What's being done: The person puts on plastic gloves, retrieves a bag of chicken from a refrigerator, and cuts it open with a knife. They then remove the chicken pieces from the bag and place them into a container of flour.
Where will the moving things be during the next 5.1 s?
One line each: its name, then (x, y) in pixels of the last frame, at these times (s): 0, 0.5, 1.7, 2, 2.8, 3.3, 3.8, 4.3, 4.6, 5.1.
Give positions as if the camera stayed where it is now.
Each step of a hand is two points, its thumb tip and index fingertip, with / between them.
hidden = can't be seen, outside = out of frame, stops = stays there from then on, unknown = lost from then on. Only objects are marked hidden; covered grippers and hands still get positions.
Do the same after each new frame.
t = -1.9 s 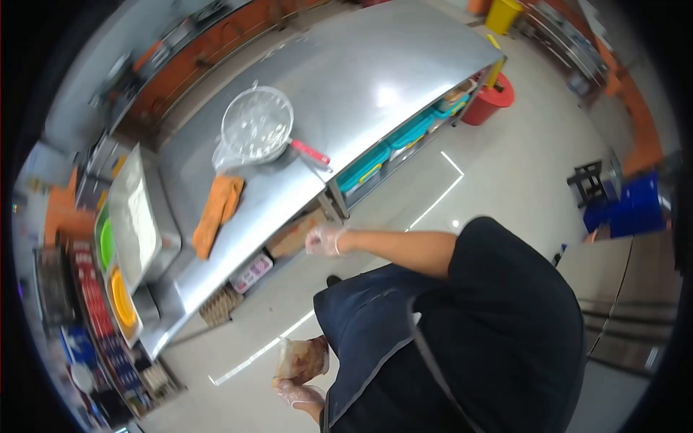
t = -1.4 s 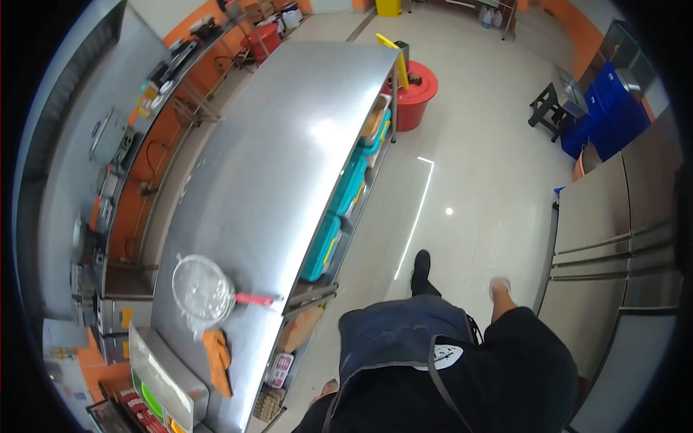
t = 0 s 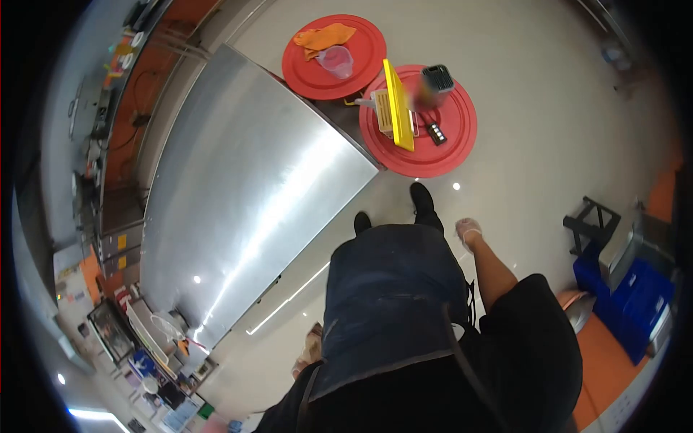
clear plastic bag of chicken: (313, 343) (405, 369) hidden hidden (256, 390) (247, 394) (234, 393) (224, 388) (235, 384) (215, 385)
large steel pan of flour: (149, 333) (149, 333) (149, 333) (152, 331) (166, 333) (168, 333) (168, 333) (168, 333) (168, 333) (162, 339)
yellow-handled knife: hidden hidden hidden hidden (147, 322) (147, 322) (151, 311) (121, 298) (142, 342) (148, 345)
left hand: (308, 332)/(316, 331) (394, 379)/(398, 368) (281, 388)/(284, 384) (257, 383)/(261, 381) (255, 394)/(257, 392) (243, 390)/(247, 388) (234, 406)/(236, 403) (221, 386)/(224, 384) (233, 384)/(236, 384) (212, 389)/(214, 387)
right hand: (457, 221)/(457, 224) (413, 208)/(416, 205) (174, 359)/(175, 353) (164, 350)/(167, 345) (183, 356)/(183, 356) (145, 354)/(145, 350) (142, 306)/(142, 304) (117, 292)/(117, 289) (148, 338)/(149, 335) (155, 340)/(156, 337)

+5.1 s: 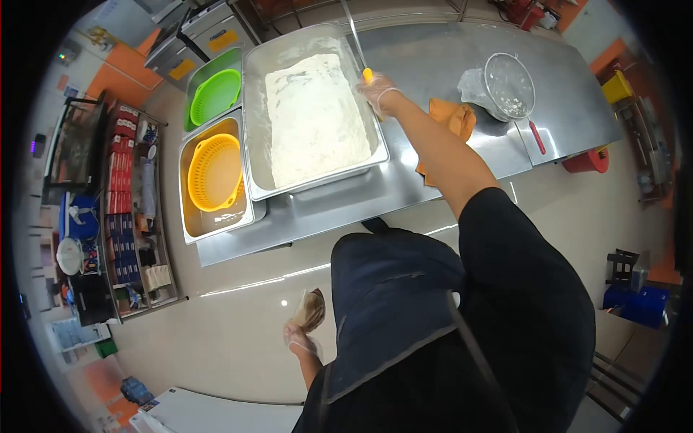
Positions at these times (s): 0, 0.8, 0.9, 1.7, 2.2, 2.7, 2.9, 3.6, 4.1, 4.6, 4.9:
clear plastic bag of chicken: (311, 311) (441, 179) (461, 144) (460, 94) (474, 106) (473, 107) (470, 111) (464, 106) (462, 116) (463, 112) (437, 110)
yellow-handled knife: (362, 56) (503, 146) (507, 131) (505, 151) (501, 130) (483, 122) (414, 138) stops
left hand: (292, 319)/(296, 314) (400, 172)/(401, 176) (427, 129)/(425, 133) (438, 97)/(427, 95) (457, 112)/(456, 108) (448, 106)/(442, 106) (443, 107)/(440, 108) (456, 105)/(455, 107) (450, 110)/(455, 115) (461, 115)/(463, 118) (440, 111)/(442, 113)
right hand: (356, 82)/(361, 81) (496, 171)/(499, 177) (504, 159)/(504, 168) (535, 184)/(531, 175) (522, 170)/(529, 158) (483, 140)/(487, 139) (495, 114)/(495, 106) (480, 113)/(477, 106) (480, 124)/(482, 121) (493, 132)/(485, 130) (460, 136)/(464, 134)

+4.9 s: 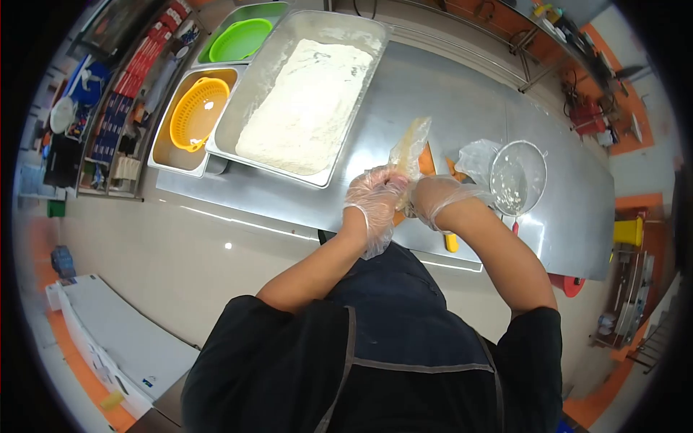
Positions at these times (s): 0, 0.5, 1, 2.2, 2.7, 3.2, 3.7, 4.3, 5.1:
clear plastic bag of chicken: (409, 168) (338, 162) (347, 161) (349, 164) (333, 147) (343, 158) (327, 153) (326, 150) (335, 156)
small raw chicken piece: hidden (379, 179) (307, 106) (293, 123) stops
reddish raw chicken piece: hidden hidden hidden (362, 102) (302, 102) stops
orange raw chicken piece: hidden hidden hidden hidden hidden (390, 92) (335, 114) stops
left hand: (406, 172)/(408, 174) (330, 137)/(337, 140) (310, 151)/(317, 146) (312, 151)/(318, 144) (328, 150)/(337, 147) (310, 143)/(314, 137) (322, 149)/(326, 147) (318, 143)/(325, 138) (331, 153)/(338, 150)
right hand: (419, 205)/(426, 204) (353, 186)/(370, 180) (325, 92)/(337, 94) (324, 102)/(334, 95) (345, 187)/(365, 178) (316, 96)/(335, 89) (353, 177)/(360, 174) (338, 173)/(345, 160) (351, 186)/(362, 181)

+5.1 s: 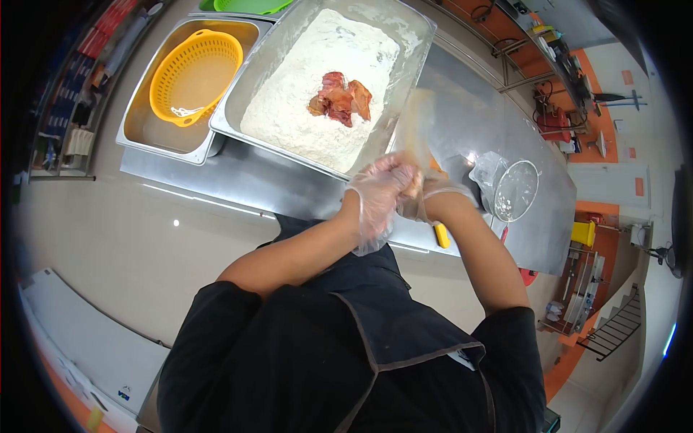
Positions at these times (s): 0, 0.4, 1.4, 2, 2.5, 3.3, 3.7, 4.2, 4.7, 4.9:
clear plastic bag of chicken: (415, 168) (415, 165) (413, 180) (419, 186) (417, 185) (409, 168) (410, 166) (407, 182) (416, 182) (420, 183)
large raw chicken piece: hidden hidden (488, 189) (416, 371) (322, 101) stops
ragged raw chicken piece: hidden hidden hidden hidden hidden hidden hidden (450, 168) (465, 148) (470, 147)
left hand: (410, 164)/(417, 161) (413, 173)/(418, 171) (391, 139)/(396, 133) (385, 149)/(391, 141) (396, 151)/(402, 145) (404, 159)/(409, 155) (405, 157)/(413, 155) (392, 135)/(396, 129) (382, 139)/(389, 132) (383, 141)/(387, 135)
right hand: (402, 193)/(407, 187) (394, 186)/(398, 169) (523, 207)/(507, 196) (520, 279)/(536, 226) (450, 157)/(453, 141) (387, 177)/(393, 171) (389, 179)/(393, 176) (463, 162)/(457, 155) (490, 144)/(501, 151) (507, 137)/(510, 151)

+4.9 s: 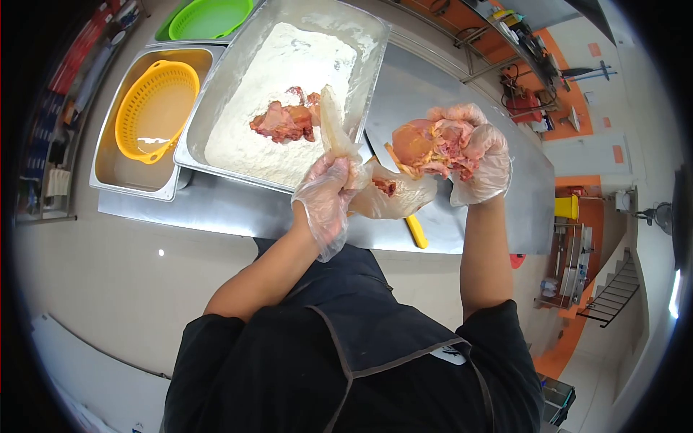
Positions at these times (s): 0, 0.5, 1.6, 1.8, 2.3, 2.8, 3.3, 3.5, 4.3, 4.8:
clear plastic bag of chicken: (388, 189) (369, 170) (386, 173) (386, 173) (386, 173) (386, 173) (386, 173) (386, 173) (386, 173) (374, 151)
ragged raw chicken piece: (433, 147) (422, 137) (378, 148) (367, 147) (352, 156) (398, 147) (263, 74) stops
left hand: (343, 155)/(346, 148) (329, 121)/(330, 116) (403, 132)/(401, 123) (405, 125)/(404, 120) (380, 124)/(378, 116) (241, 102)/(237, 94) (343, 171)/(350, 135) (385, 194)/(395, 169) (390, 87)/(371, 80) (368, 67)/(345, 63)
right hand: (467, 135)/(471, 150) (445, 125)/(447, 107) (442, 134)/(440, 116) (452, 137)/(449, 119) (448, 150)/(447, 132) (434, 132)/(433, 115) (373, 150)/(369, 134) (416, 163)/(413, 158) (496, 185)/(497, 181) (414, 110)/(412, 92)

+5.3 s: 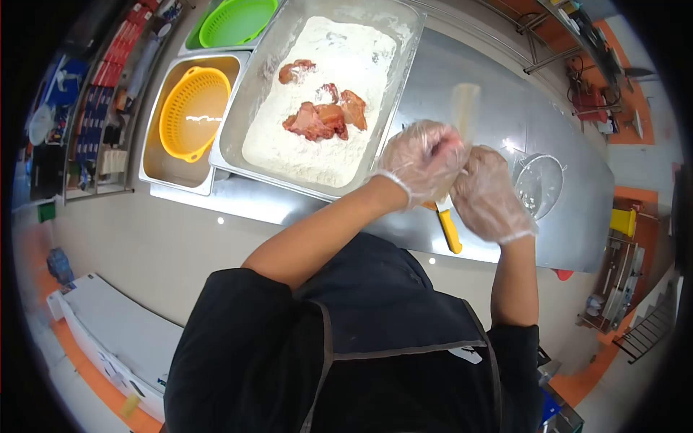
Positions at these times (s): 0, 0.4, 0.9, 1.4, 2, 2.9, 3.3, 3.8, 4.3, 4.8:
clear plastic bag of chicken: (460, 152) (391, 199) (404, 206) (417, 205) (407, 197) (429, 217) (428, 217) (397, 164) (393, 161) (391, 172)
fatty raw chicken piece: hidden hidden hidden hidden (491, 190) (458, 162) (458, 168) (453, 168) (431, 178) (437, 185)
left hand: (450, 140)/(448, 140) (375, 170)/(378, 175) (396, 192)/(395, 192) (409, 195)/(410, 196) (372, 154)/(378, 153) (419, 199)/(416, 162) (425, 205)/(427, 175) (416, 196)/(418, 175) (405, 197)/(405, 183) (389, 185)/(397, 182)
right hand: (457, 180)/(453, 171) (425, 211)/(414, 199) (388, 181)/(382, 185) (396, 208)/(395, 200) (507, 188)/(490, 141) (485, 173)/(480, 115) (471, 181)/(479, 120) (466, 167)/(473, 129) (453, 176)/(445, 143) (462, 188)/(443, 161)

